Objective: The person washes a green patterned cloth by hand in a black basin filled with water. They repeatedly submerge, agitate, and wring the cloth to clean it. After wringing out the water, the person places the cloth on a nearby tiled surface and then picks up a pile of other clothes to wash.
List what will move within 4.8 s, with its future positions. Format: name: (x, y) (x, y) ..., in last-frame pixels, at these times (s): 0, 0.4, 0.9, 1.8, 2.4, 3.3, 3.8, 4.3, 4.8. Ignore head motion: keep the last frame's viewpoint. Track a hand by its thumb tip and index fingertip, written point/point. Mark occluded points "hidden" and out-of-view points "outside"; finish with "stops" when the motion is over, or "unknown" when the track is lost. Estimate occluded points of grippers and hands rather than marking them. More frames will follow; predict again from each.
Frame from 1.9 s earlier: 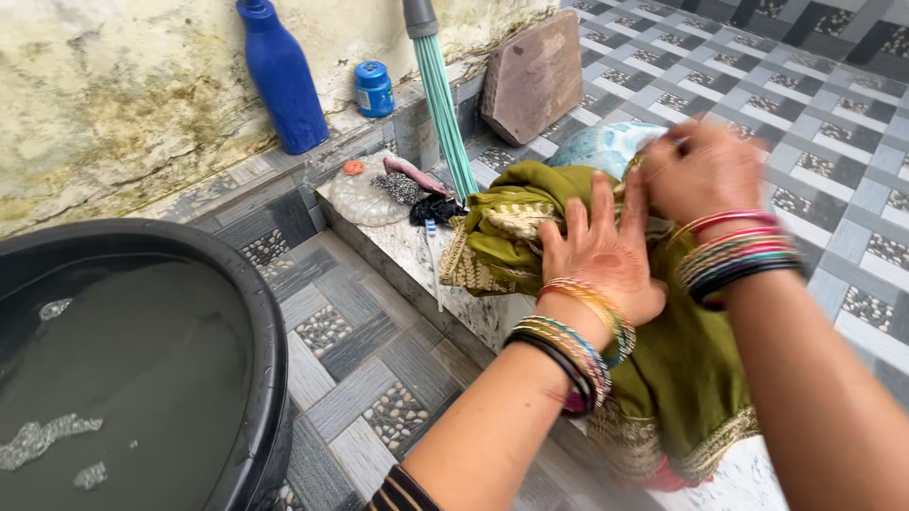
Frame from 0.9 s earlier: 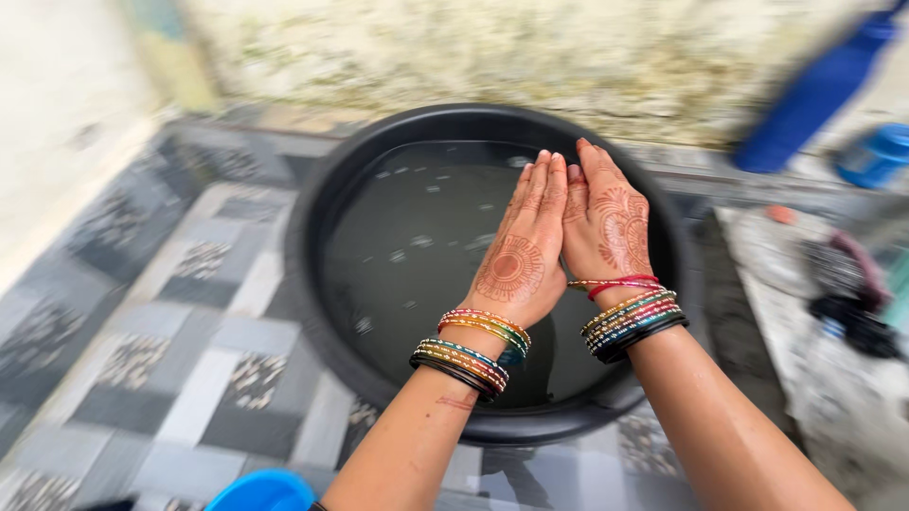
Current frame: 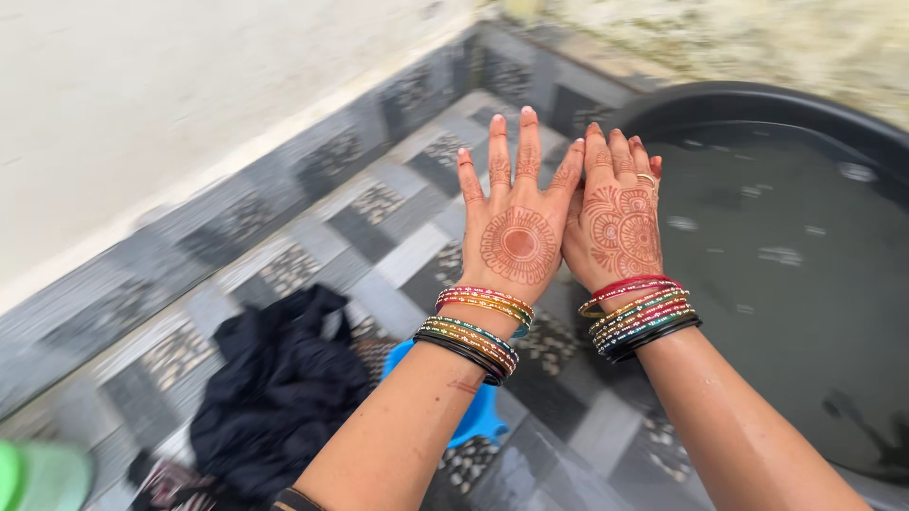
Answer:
bundle of striped clothes: (173, 485) (173, 485) (173, 485) (173, 485) outside outside outside (216, 399) (630, 130)
left hand: (549, 202)/(574, 141) (339, 249)/(336, 190) (226, 363)/(200, 312) outside/(187, 482) outside outside outside (116, 379)/(137, 359) (566, 38)/(488, 51)
right hand: (572, 182)/(594, 127) (360, 232)/(358, 174) (239, 350)/(233, 290) outside/(194, 470) outside outside/(262, 468) outside/(258, 466) (297, 362)/(287, 365) (668, 124)/(634, 130)

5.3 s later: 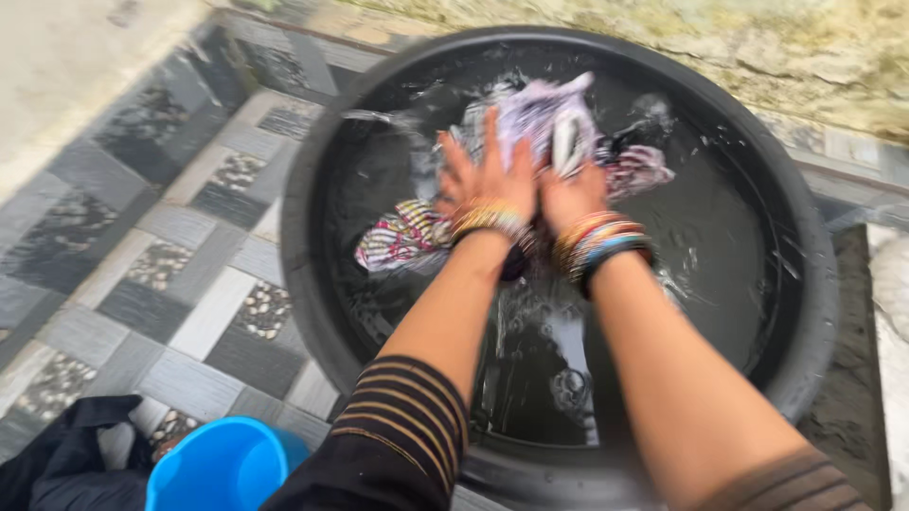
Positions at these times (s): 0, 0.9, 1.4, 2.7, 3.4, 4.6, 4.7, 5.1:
bundle of striped clothes: (533, 156) (620, 147) (526, 200) (550, 200) (550, 191) (548, 192) (543, 198) (537, 204)
left hand: (533, 146)/(493, 112) (587, 120)/(562, 104) (554, 244)/(571, 225) (595, 273)/(588, 247) (563, 197)/(505, 141) (532, 172)/(528, 150) (556, 182)/(542, 140) (542, 234)/(532, 206)
right hand: (548, 171)/(565, 159) (691, 96)/(724, 82) (610, 280)/(611, 253) (600, 316)/(619, 312) (610, 230)/(632, 235) (660, 203)/(711, 193) (636, 214)/(707, 192) (626, 279)/(622, 241)

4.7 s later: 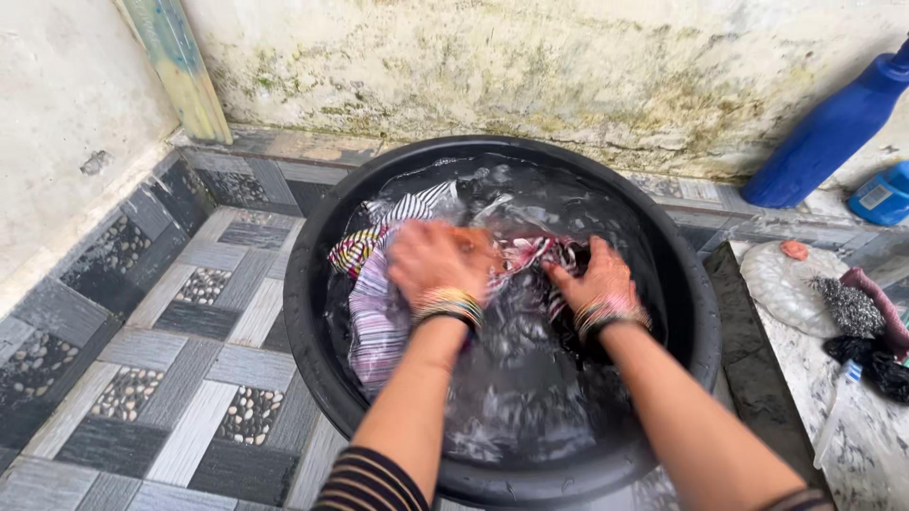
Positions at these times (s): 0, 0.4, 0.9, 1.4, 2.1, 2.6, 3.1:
bundle of striped clothes: (462, 265) (455, 267) (454, 275) (446, 264) (473, 274) (491, 283) (495, 284)
left hand: (469, 249)/(446, 215) (467, 294)/(450, 269) (475, 244)/(453, 258) (489, 223)/(500, 237) (481, 235)/(490, 251) (492, 211)/(493, 231) (512, 233)/(508, 257)
right hand: (542, 260)/(589, 230) (549, 314)/(536, 281) (508, 232)/(524, 264) (492, 220)/(500, 243) (506, 214)/(506, 235) (545, 204)/(553, 222) (529, 208)/(536, 224)

